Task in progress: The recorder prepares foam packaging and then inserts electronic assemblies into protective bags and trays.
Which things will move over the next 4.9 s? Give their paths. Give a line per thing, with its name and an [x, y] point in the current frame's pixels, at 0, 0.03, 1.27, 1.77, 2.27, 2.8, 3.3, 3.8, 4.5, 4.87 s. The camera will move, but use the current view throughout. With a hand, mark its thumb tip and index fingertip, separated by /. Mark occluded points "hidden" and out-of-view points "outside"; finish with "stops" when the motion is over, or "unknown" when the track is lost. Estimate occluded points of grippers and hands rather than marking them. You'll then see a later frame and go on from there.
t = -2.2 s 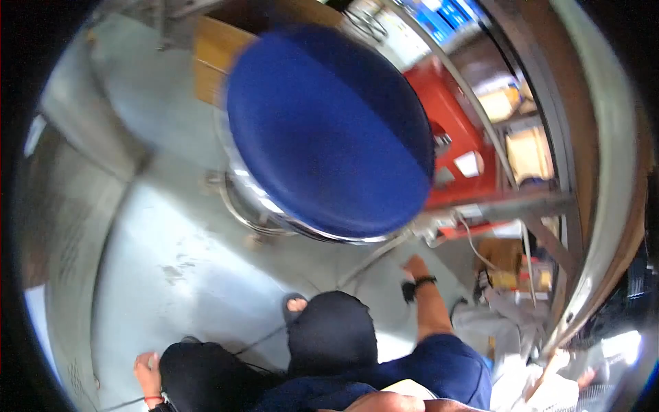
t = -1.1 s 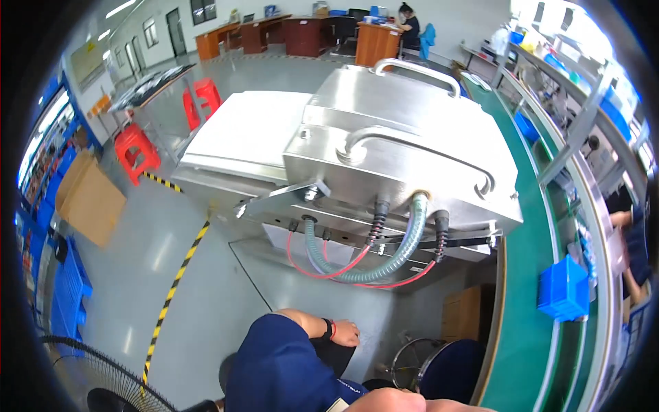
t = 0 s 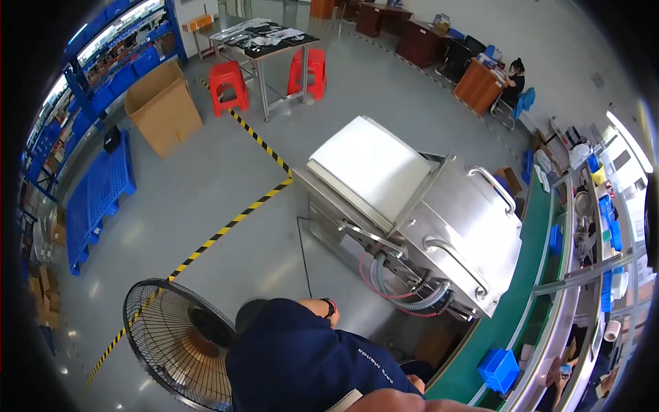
black pedestal fan: [187, 343] [187, 343] [187, 343] [187, 343] [187, 343] [187, 343] [187, 343] [187, 343] [223, 372] [250, 377]
left hand: [344, 304]/[346, 300] [342, 302]/[345, 298] [280, 273]/[280, 276] [254, 232]/[251, 239] [283, 218]/[284, 220] [306, 229]/[310, 228] [296, 227]/[296, 227] [285, 182]/[289, 184] [279, 195]/[281, 194] [268, 195]/[266, 197]
right hand: [402, 380]/[406, 378] [403, 378]/[407, 377] [397, 329]/[399, 327] [363, 301]/[365, 303] [338, 298]/[338, 303] [271, 320]/[274, 326] [284, 296]/[284, 301] [236, 255]/[235, 261] [206, 367]/[210, 377] [238, 363]/[247, 369]

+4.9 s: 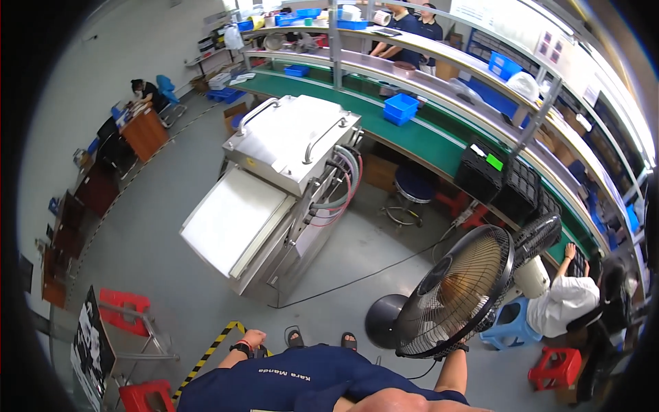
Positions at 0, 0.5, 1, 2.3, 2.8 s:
black pedestal fan: [451, 294] [423, 258] [413, 255] [205, 335] hidden
left hand: [264, 337]/[266, 339] [261, 361]/[261, 363] [269, 369]/[269, 373] unknown
right hand: [441, 321]/[442, 313] [418, 295]/[429, 281] [401, 291]/[409, 277] [171, 295]/[159, 260] unknown

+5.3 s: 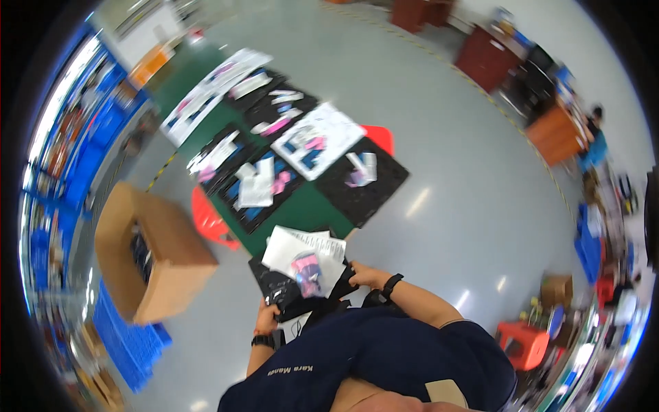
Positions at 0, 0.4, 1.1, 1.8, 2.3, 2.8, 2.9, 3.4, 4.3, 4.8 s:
black tray with shiny bag: [299, 283] [344, 267] [502, 298] [538, 342] [546, 360] [545, 367] [544, 368] [547, 367] [555, 370] [555, 370]
white paper sheets with pink packet: [306, 263] [360, 260] [515, 308] [543, 355] [550, 369] [547, 376] [546, 376] [548, 375] [558, 381] [558, 381]
left hand: [276, 314]/[273, 294] [336, 282]/[347, 267] [495, 280]/[503, 277] [547, 321]/[548, 326] [557, 339]/[556, 345] [558, 351]/[556, 354] [559, 351]/[556, 353] [567, 339]/[569, 333] stops
right hand: [350, 284]/[345, 267] [396, 303]/[393, 284] [494, 342]/[496, 338] [524, 367]/[523, 368] [536, 377]/[533, 379] [535, 378]/[531, 381] [536, 377]/[532, 379] [545, 371]/[539, 375] outside outside

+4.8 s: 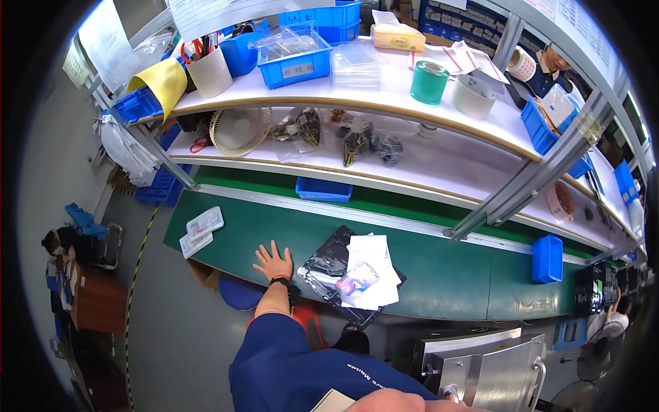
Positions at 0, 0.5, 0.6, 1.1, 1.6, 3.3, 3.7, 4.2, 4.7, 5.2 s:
stainless steel vacuum sealer lid: [492, 376] [491, 372] [491, 373] [496, 389] [493, 390] outside stops
right hand: [458, 392]/[464, 394] [456, 395]/[462, 396] [460, 386]/[461, 391] [451, 395]/[455, 404] [454, 394]/[456, 404] outside outside [485, 372]/[508, 374] [483, 360]/[503, 363] [464, 408]/outside

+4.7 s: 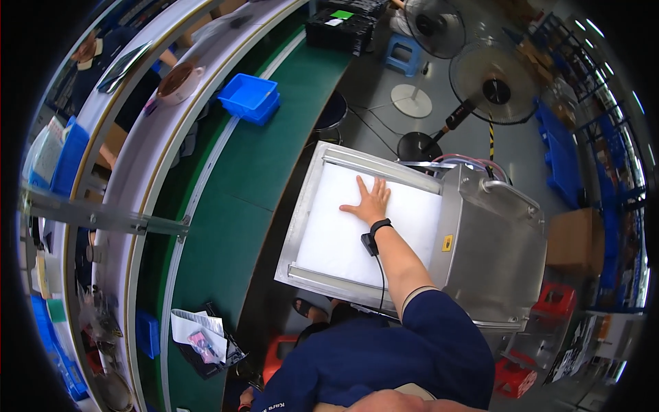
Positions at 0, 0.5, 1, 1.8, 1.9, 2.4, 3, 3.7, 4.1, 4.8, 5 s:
left hand: [257, 379]/[253, 378] [287, 276]/[283, 270] [316, 221]/[315, 223] [321, 241]/[309, 242] [310, 239]/[304, 239] [297, 243]/[297, 241] [321, 264]/[313, 237] unknown
right hand: [342, 209]/[361, 178] [405, 235]/[431, 231] [347, 272]/[358, 234] [367, 263]/[358, 244] [356, 266]/[349, 247] [337, 264]/[334, 247] [361, 246]/[377, 208] [381, 184]/[380, 179] [381, 176]/[384, 172] [388, 168]/[386, 164] [389, 170]/[388, 169]

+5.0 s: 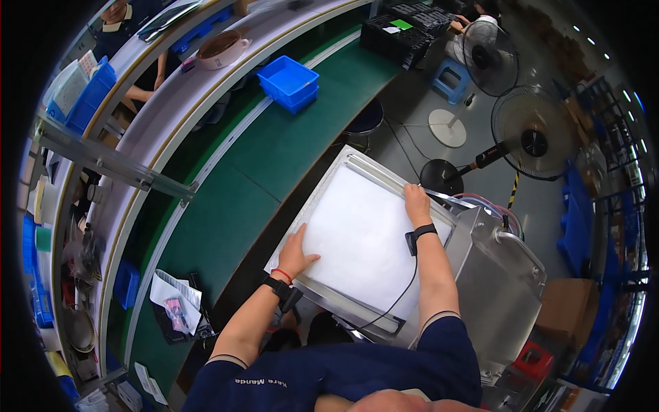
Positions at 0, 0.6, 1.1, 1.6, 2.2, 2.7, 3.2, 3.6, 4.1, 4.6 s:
white rectangular board: [362, 239] [253, 245] [239, 186] [257, 158] [267, 160] stops
thin metal wire clamp bar: hidden [400, 189] [400, 189] [400, 189] [400, 192] [398, 169] [402, 174] [402, 174] hidden hidden
left hand: [316, 260]/[307, 231] [182, 285]/[178, 267] [228, 241]/[220, 238] [251, 210]/[245, 209] [235, 242]/[219, 238] [264, 295]/[263, 289] [313, 288]/[316, 283] [306, 323]/[309, 310] [233, 343]/[232, 339] [204, 359]/[204, 355]
right hand: [409, 192]/[408, 191] [407, 198]/[408, 191] [397, 220]/[401, 212] [401, 232]/[407, 223] [415, 202]/[414, 200] [424, 193]/[425, 194] [387, 218]/[393, 207] [331, 308]/[331, 296] [224, 303]/[230, 291] [193, 304]/[195, 273]

